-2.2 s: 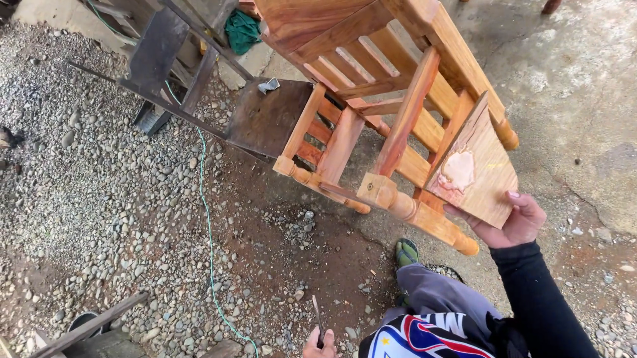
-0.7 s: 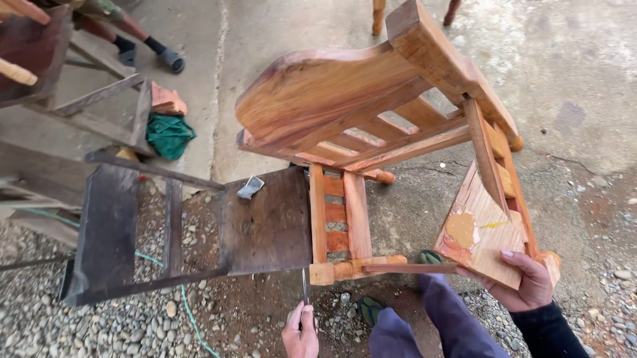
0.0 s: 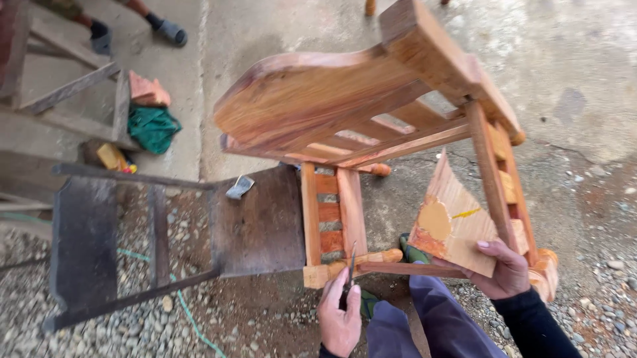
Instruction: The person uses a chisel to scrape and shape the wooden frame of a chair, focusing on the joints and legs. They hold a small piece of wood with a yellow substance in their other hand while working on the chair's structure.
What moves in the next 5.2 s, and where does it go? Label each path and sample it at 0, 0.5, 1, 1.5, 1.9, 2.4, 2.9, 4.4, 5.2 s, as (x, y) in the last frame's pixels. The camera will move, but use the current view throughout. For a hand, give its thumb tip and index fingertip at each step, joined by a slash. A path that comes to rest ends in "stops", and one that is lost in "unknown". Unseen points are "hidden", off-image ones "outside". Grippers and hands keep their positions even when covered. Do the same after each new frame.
chisel with dark handle: (347, 286) (326, 306) (310, 329) (316, 325) (325, 303) (317, 264) (320, 250) (325, 219) (322, 188)
small wooden board with yellow putty: (454, 221) (415, 236) (377, 251) (371, 257) (374, 236) (384, 218) (387, 217) (388, 224) (399, 244)
left hand: (353, 288)/(343, 270) (335, 309)/(324, 292) (323, 328)/(316, 318) (318, 334)/(318, 319) (322, 314)/(319, 292) (337, 255)/(336, 240) (349, 240)/(344, 235) (329, 222)/(332, 208) (324, 189)/(321, 174)
right hand: (482, 246)/(460, 223) (444, 253)/(422, 230) (403, 265)/(384, 248) (392, 274)/(378, 253) (386, 260)/(377, 229) (393, 252)/(392, 218) (392, 252)/(394, 217) (394, 255)/(394, 226) (409, 271)/(406, 249)

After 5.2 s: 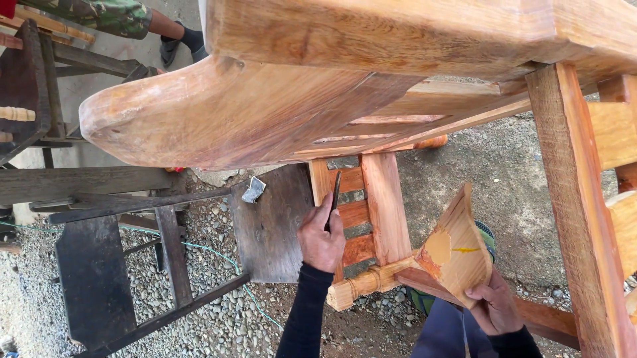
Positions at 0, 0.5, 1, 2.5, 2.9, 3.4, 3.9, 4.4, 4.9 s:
chisel with dark handle: (331, 211) (338, 169) (341, 166) (352, 190) (356, 190) (353, 192) (360, 193) stops
left hand: (334, 212)/(329, 192) (341, 182)/(337, 161) (346, 181)/(341, 158) (353, 175)/(342, 158) (351, 172)/(342, 158) (347, 177)/(339, 164) (355, 176)/(346, 162) stops
right hand: (471, 291)/(469, 255) (472, 289)/(473, 258) (474, 289)/(475, 258) (477, 289)/(479, 258) stops

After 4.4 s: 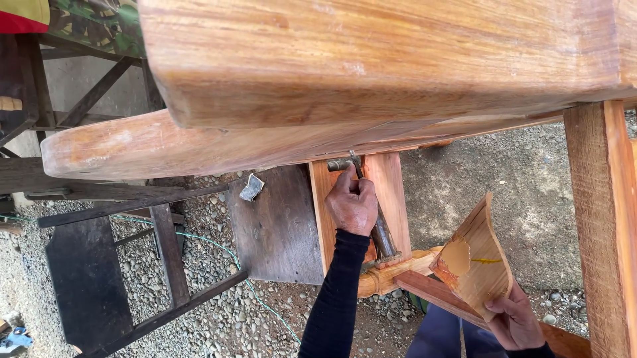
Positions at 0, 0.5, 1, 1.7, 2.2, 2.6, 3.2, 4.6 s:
chisel with dark handle: (369, 199) (368, 198) (360, 200) (313, 188) (314, 178) (314, 179) (317, 177) (366, 283)
small wooden board with yellow putty: (476, 262) (475, 262) (474, 261) (472, 261) (470, 263) (470, 265) (470, 264) (442, 244)
left hand: (362, 178)/(352, 166) (360, 180)/(352, 167) (356, 188)/(347, 175) (310, 189)/(310, 176) (312, 179)/(313, 167) (311, 178)/(313, 165) (313, 181)/(312, 166) (390, 280)/(386, 264)
right hand: (489, 303)/(489, 269) (489, 302)/(488, 268) (487, 302)/(488, 266) (491, 302)/(488, 266) (486, 303)/(484, 270) (485, 304)/(482, 272) (485, 304)/(481, 269) (447, 292)/(452, 246)

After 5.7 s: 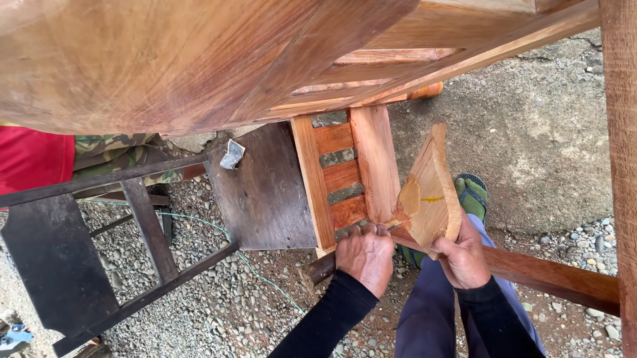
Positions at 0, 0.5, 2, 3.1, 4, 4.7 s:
chisel with dark handle: (350, 250) (356, 257) (345, 240) (298, 114) (296, 117) (292, 121)
small wooden board with yellow putty: (429, 198) (430, 202) (435, 199) (454, 241) stops
left hand: (379, 247)/(377, 228) (386, 253)/(380, 237) (373, 231)/(370, 224) (294, 138)/(292, 114) (295, 137)/(290, 114) (295, 143)/(287, 120)
right hand: (435, 245)/(439, 199) (435, 248)/(439, 201) (441, 243)/(445, 202) (474, 279)/(469, 246) stops

